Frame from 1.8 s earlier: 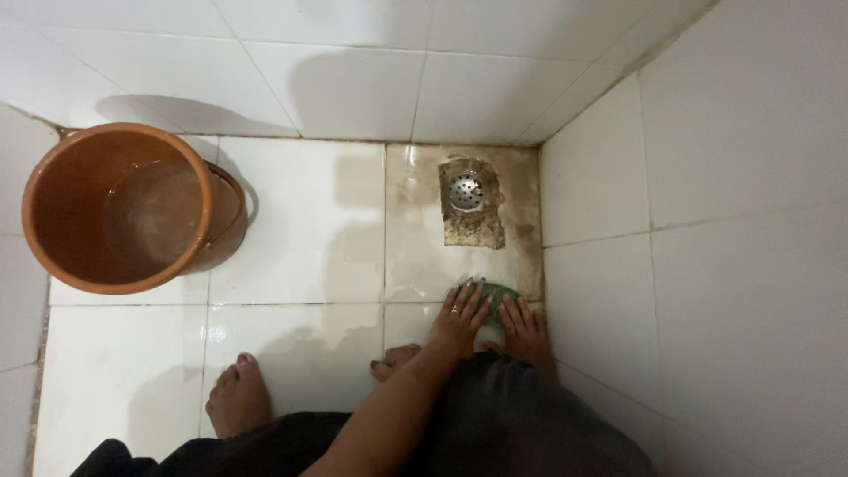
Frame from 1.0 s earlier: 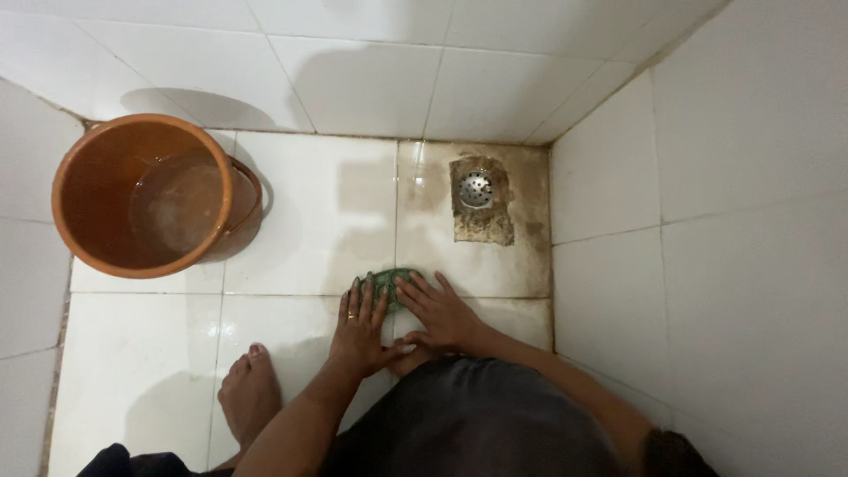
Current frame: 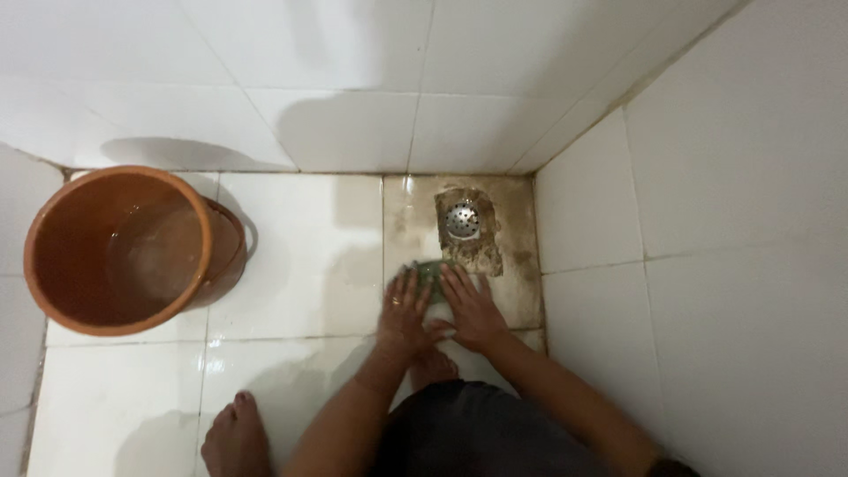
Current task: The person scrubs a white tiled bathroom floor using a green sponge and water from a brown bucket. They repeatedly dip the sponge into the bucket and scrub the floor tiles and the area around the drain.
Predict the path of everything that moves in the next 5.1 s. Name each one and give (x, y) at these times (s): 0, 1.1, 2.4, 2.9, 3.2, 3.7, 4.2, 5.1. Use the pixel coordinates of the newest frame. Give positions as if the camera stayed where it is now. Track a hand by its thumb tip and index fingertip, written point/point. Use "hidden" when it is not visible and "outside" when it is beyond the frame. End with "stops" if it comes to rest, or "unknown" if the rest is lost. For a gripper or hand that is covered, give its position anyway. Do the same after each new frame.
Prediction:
green scrub brush: (431, 280) (419, 307) (414, 321) (406, 248) (405, 202) (407, 248) (400, 288) (406, 223)
left hand: (453, 332)/(429, 278) (446, 371)/(415, 309) (441, 377)/(420, 309) (433, 304)/(407, 252) (436, 248)/(408, 201) (434, 303)/(405, 249) (431, 345)/(403, 290) (437, 276)/(409, 226)
right hand: (430, 324)/(443, 276) (420, 354)/(430, 304) (424, 376)/(425, 315) (411, 295)/(418, 241) (414, 246)/(419, 196) (419, 313)/(419, 244) (409, 344)/(417, 287) (416, 276)/(421, 219)

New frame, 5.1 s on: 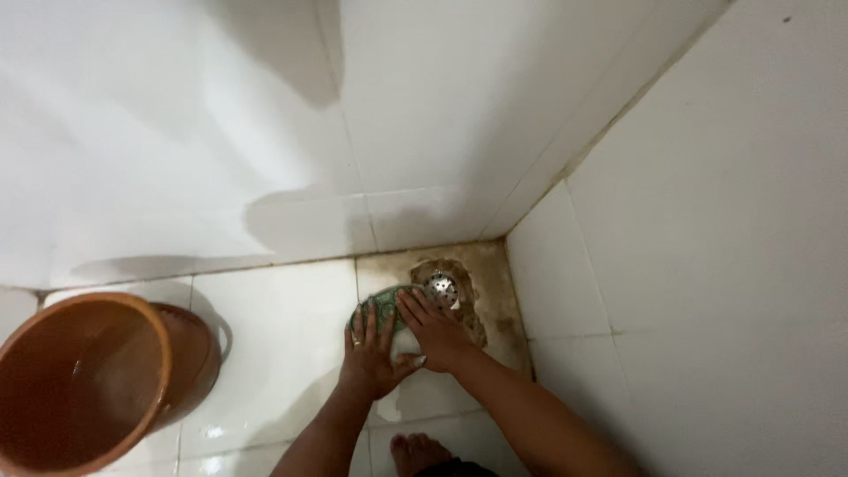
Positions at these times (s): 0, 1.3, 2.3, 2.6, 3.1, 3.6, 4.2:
green scrub brush: (386, 307) (372, 277) (329, 284) (387, 271) (401, 273) (352, 278) (395, 271)
left hand: (421, 360)/(389, 309) (401, 343)/(371, 291) (360, 351)/(326, 313) (332, 359)/(300, 313) (232, 355)/(151, 341) (195, 370)/(184, 368) (362, 367)/(317, 328)
right hand: (399, 362)/(400, 301) (377, 298)/(368, 263) (334, 316)/(321, 273) (383, 303)/(385, 254) (390, 303)/(393, 258) (358, 306)/(342, 267) (395, 300)/(387, 264)

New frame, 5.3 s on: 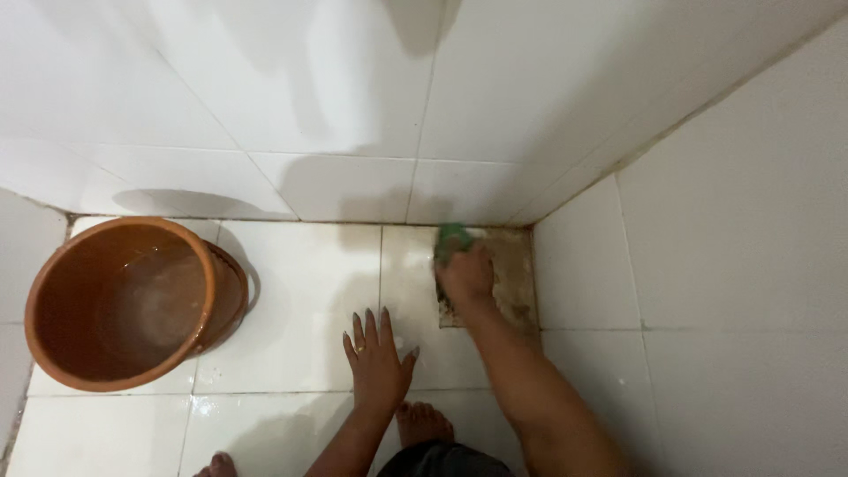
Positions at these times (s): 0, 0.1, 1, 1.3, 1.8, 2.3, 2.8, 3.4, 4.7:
green scrub brush: (454, 250) (418, 249) (420, 282) (388, 322) (403, 259) (404, 302) (408, 323) (388, 291) (384, 280)
left hand: (414, 351)/(381, 312) (415, 356)/(381, 316) (392, 350)/(376, 317) (414, 361)/(397, 323) (432, 314)/(413, 261) (418, 378)/(407, 313) (401, 347)/(388, 349) (378, 303)/(375, 314) (369, 290)/(362, 309)
right hand: (435, 265)/(458, 252) (405, 271)/(421, 238) (413, 308)/(420, 279) (412, 361)/(407, 327) (445, 312)/(419, 273) (427, 349)/(417, 322) (400, 367)/(409, 318) (385, 341)/(380, 290) (373, 330)/(378, 277)

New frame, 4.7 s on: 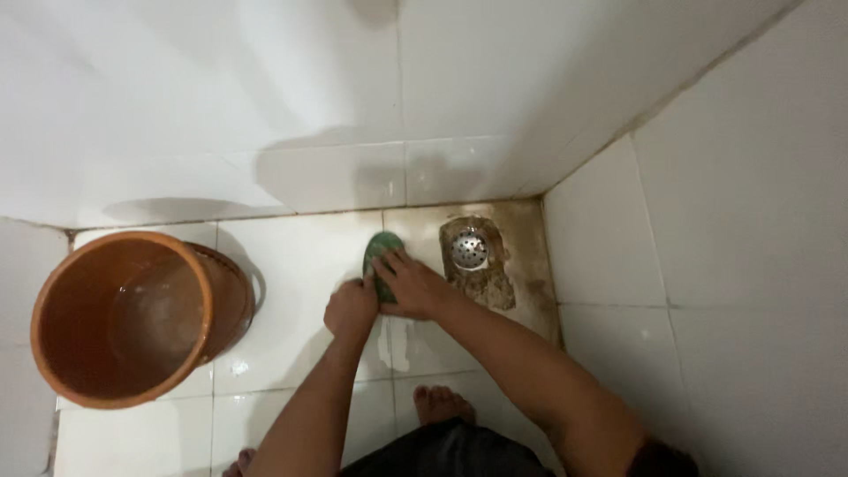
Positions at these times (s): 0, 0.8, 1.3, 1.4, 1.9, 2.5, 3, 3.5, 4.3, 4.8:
green scrub brush: (384, 265) (380, 309) (376, 261) (379, 288) (400, 317) (427, 231) (524, 218) (537, 297) (543, 374) (523, 244)
left hand: (369, 277)/(365, 296) (371, 324)/(375, 344) (373, 279)/(374, 293) (376, 308)/(378, 325) (408, 348)/(381, 314) (456, 265)/(419, 230) (508, 277)/(485, 245) (476, 335)/(454, 303) (502, 388)/(495, 353) (460, 369)/(461, 335)
right hand: (376, 318)/(378, 263) (378, 370)/(375, 307) (380, 313)/(373, 263) (380, 333)/(375, 285) (398, 353)/(402, 307) (428, 270)/(422, 229) (490, 229)/(523, 208) (507, 318)/(531, 285) (509, 393)/(540, 358) (489, 259)/(520, 230)

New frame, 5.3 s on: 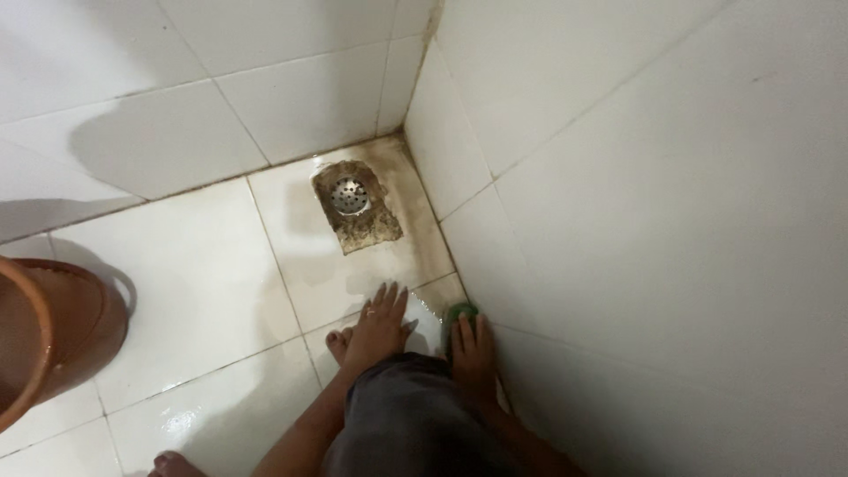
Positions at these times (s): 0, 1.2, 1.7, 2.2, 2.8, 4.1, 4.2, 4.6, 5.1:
green scrub brush: (461, 331) (396, 189) (390, 312) (412, 306) (393, 232) (392, 295) (409, 298) (417, 313) (421, 311)
left hand: (411, 325)/(402, 290) (424, 253)/(403, 227) (381, 307)/(380, 272) (411, 338)/(410, 304) (427, 301)/(407, 249) outside outside/(13, 263) (289, 278)/(294, 258) outside
right hand: (443, 349)/(454, 317) (391, 236)/(395, 196) (396, 340)/(382, 312) (414, 341)/(427, 295) (404, 285)/(422, 240) (465, 273)/(430, 271) (469, 279)/(437, 277) (423, 326)/(462, 291) (426, 330)/(465, 298)

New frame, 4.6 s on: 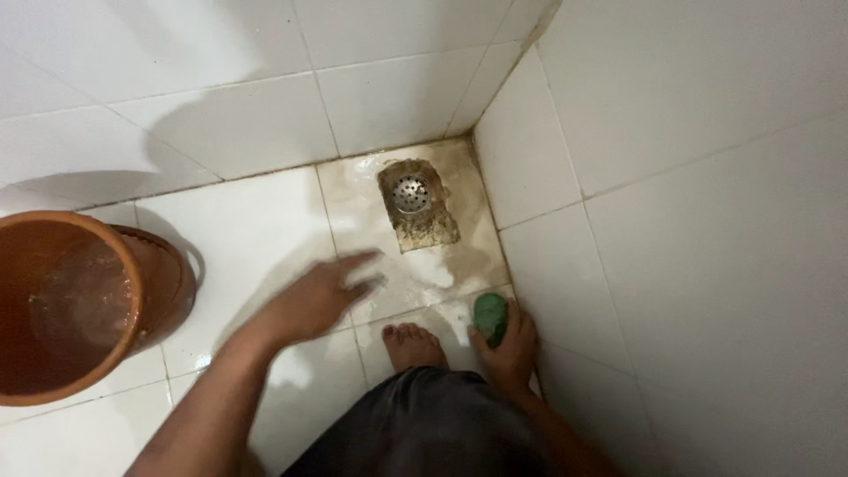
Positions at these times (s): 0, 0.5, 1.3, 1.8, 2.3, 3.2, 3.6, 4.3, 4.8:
left hand: (367, 275)/(368, 254) outside/(23, 301) (398, 253)/(396, 225) (62, 314)/(67, 303) (198, 85)/(224, 49) outside/(32, 294) (388, 103)/(401, 102) (400, 292)/(393, 277) (459, 342)/(460, 302)
right hand: (471, 330)/(513, 301) (472, 335)/(514, 308) (457, 269)/(454, 260) (469, 274)/(458, 276) (467, 270)/(454, 276) (482, 279)/(468, 288) (463, 185)/(440, 183) (481, 302)/(488, 284) (467, 344)/(485, 311)

